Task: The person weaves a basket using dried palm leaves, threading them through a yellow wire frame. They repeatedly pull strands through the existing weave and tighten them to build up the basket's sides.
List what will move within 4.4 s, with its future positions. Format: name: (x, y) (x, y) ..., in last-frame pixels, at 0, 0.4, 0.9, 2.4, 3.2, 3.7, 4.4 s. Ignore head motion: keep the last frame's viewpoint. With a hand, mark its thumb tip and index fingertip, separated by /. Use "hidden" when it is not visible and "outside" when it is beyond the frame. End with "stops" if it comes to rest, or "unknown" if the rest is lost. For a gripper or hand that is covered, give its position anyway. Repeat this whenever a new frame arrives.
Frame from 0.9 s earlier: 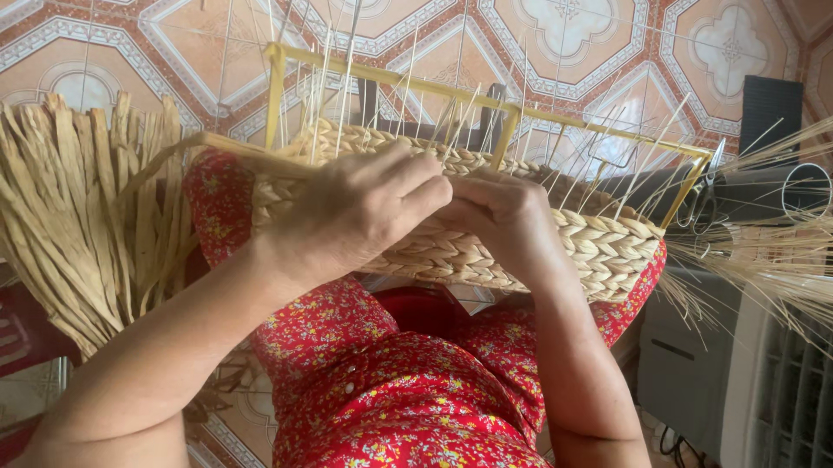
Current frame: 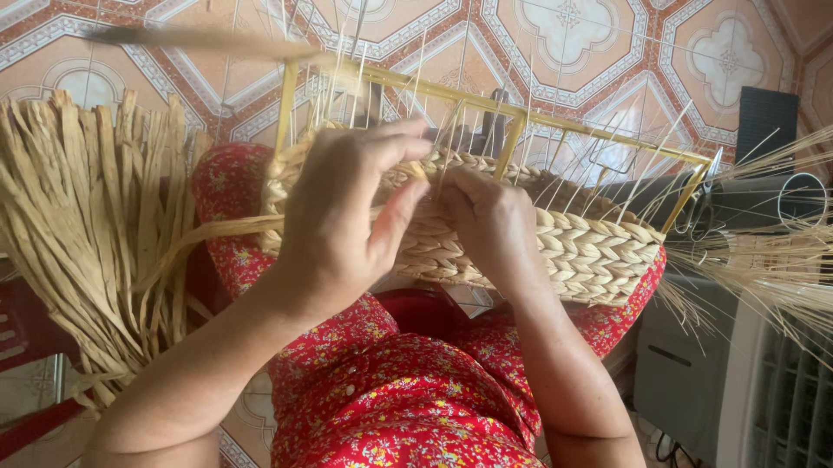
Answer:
dried palm leaf strand: (293, 55) (403, 207) (256, 219) (359, 213) (372, 164) (390, 98) (375, 202)
dried palm leaf strand: (234, 227) (214, 267) (284, 158) (364, 184) (380, 189) hidden hidden
left hand: (426, 177)/(416, 147) (393, 192)/(387, 182) (388, 204)/(402, 188) (342, 182)/(323, 168) (370, 203)/(338, 188) (404, 127)/(415, 153) (349, 220)/(348, 183)
right hand: (446, 188)/(443, 189) (450, 185)/(454, 178) (461, 189)/(453, 173) (429, 179)/(436, 179) (411, 182)/(415, 170) (425, 172)/(426, 175) (412, 171)/(417, 157)

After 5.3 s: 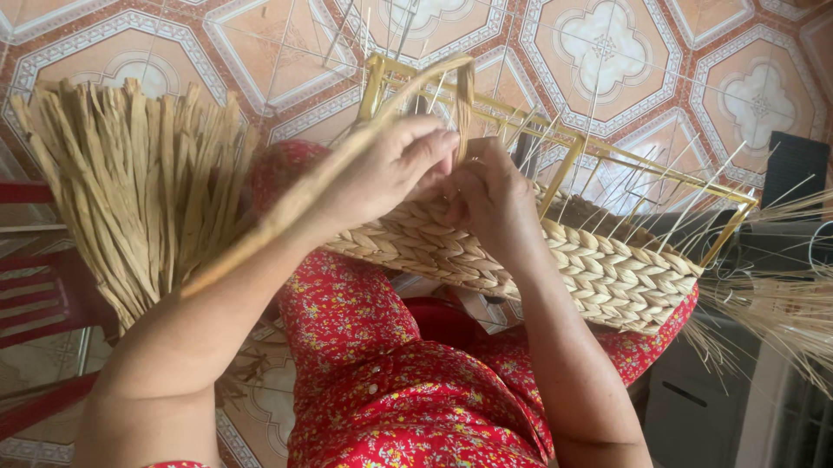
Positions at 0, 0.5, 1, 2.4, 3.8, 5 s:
woven basket on yellow wire frame: (510, 221) (510, 223) (504, 222) (504, 227) (473, 208) (504, 221)
dried palm leaf strand: (423, 198) (383, 175) (402, 185) hidden hidden hidden
dried palm leaf strand: (358, 140) (379, 213) hidden hidden hidden hidden
long dried palm leaf strip: hidden hidden hidden hidden (292, 181) (238, 171)
left hand: (441, 149)/(438, 170) (377, 171)/(360, 151) (375, 208)/(373, 186) (383, 178)/(372, 106) (283, 191)/(276, 175) (402, 192)/(408, 183)
right hand: (462, 172)/(455, 165) (437, 186)/(441, 177) (445, 176)/(449, 177) (409, 179)/(395, 175) (490, 206)/(497, 162) (427, 219)/(432, 212)

